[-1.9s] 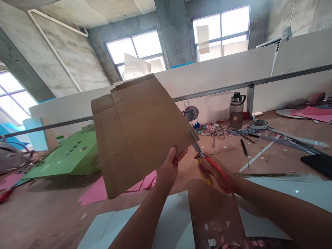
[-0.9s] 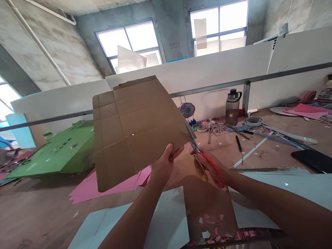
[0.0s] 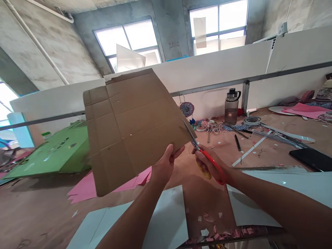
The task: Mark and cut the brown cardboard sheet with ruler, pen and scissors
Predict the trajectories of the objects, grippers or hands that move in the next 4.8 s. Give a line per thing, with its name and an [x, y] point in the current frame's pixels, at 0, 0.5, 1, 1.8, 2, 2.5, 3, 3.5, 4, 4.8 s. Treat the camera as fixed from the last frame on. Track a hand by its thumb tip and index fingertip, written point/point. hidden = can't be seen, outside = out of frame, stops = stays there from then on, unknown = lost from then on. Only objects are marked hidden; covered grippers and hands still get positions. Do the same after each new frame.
brown cardboard sheet: [133, 129] [136, 131] [143, 133] [146, 128] [147, 127] [130, 129] [120, 129] [109, 128] [115, 126] [122, 131]
scissors with red and yellow handles: [199, 150] [199, 150] [199, 150] [197, 154] [196, 154] [195, 160] [195, 158] [197, 157] stops
right hand: [194, 153]/[198, 158] [194, 155]/[198, 160] [195, 153]/[198, 160] [195, 153]/[191, 160] [195, 154]/[189, 161] [190, 162]/[193, 169] [189, 160]/[193, 167] [192, 160]/[199, 169] [190, 158]/[197, 165] [192, 157]/[195, 167]

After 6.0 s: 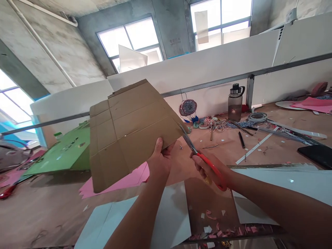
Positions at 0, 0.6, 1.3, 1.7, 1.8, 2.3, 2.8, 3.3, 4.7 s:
brown cardboard sheet: [133, 133] [148, 132] [149, 132] [148, 130] [148, 131] [154, 130] [159, 132] [155, 130] hidden
scissors with red and yellow handles: [198, 154] [201, 150] [204, 148] [204, 148] [203, 148] [205, 147] [208, 147] stops
left hand: [160, 138]/[158, 133] [173, 142]/[165, 135] [176, 144]/[171, 139] [175, 144]/[171, 139] [175, 144]/[172, 140] [166, 145]/[169, 140] [176, 145]/[168, 139] [176, 146]/[167, 139] unknown
right hand: [191, 157]/[193, 162] [195, 153]/[192, 152] [196, 149]/[202, 157] [196, 151]/[201, 158] [196, 151]/[201, 158] [198, 151]/[197, 156] [197, 148]/[206, 160] [199, 149]/[207, 158] [198, 148]/[204, 161]

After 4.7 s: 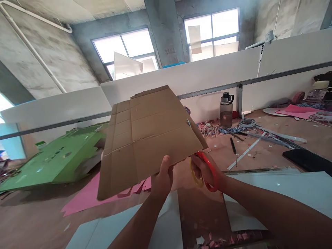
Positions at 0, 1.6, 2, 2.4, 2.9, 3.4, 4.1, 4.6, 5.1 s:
brown cardboard sheet: hidden [145, 127] [107, 127] [113, 123] [126, 129] [136, 126] [115, 124] [126, 126] [112, 115]
scissors with red and yellow handles: [199, 155] [194, 158] [193, 167] [194, 163] [184, 162] [188, 163] [193, 155] [188, 161] [189, 155]
right hand: [190, 155]/[197, 168] [186, 164]/[187, 169] [184, 170]/[183, 166] [187, 169]/[185, 161] [181, 161]/[182, 167] [185, 155]/[179, 161] [187, 159]/[184, 156] [186, 156]/[183, 162] [185, 159]/[184, 160]

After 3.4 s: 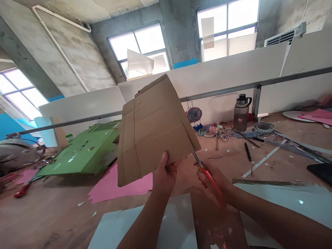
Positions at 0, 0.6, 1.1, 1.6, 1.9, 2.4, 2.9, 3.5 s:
brown cardboard sheet: [155, 130] [136, 127] [146, 130] [134, 119] [133, 122] [147, 124] [171, 131] [172, 130]
scissors with red and yellow handles: [203, 169] [209, 162] [203, 168] [205, 162] [206, 164] [208, 160] [217, 153] [219, 152]
left hand: [166, 152]/[163, 146] [163, 152]/[155, 146] [160, 151]/[158, 146] [168, 156]/[162, 153] [163, 152]/[158, 149] [173, 156]/[165, 149] [187, 164]/[180, 156] [187, 165]/[189, 156]
right hand: [200, 162]/[194, 166] [203, 167]/[199, 162] [201, 163]/[197, 168] [201, 166]/[199, 166] [202, 169]/[201, 170] [202, 164]/[203, 167] [211, 155]/[210, 161] [214, 153]/[213, 160]

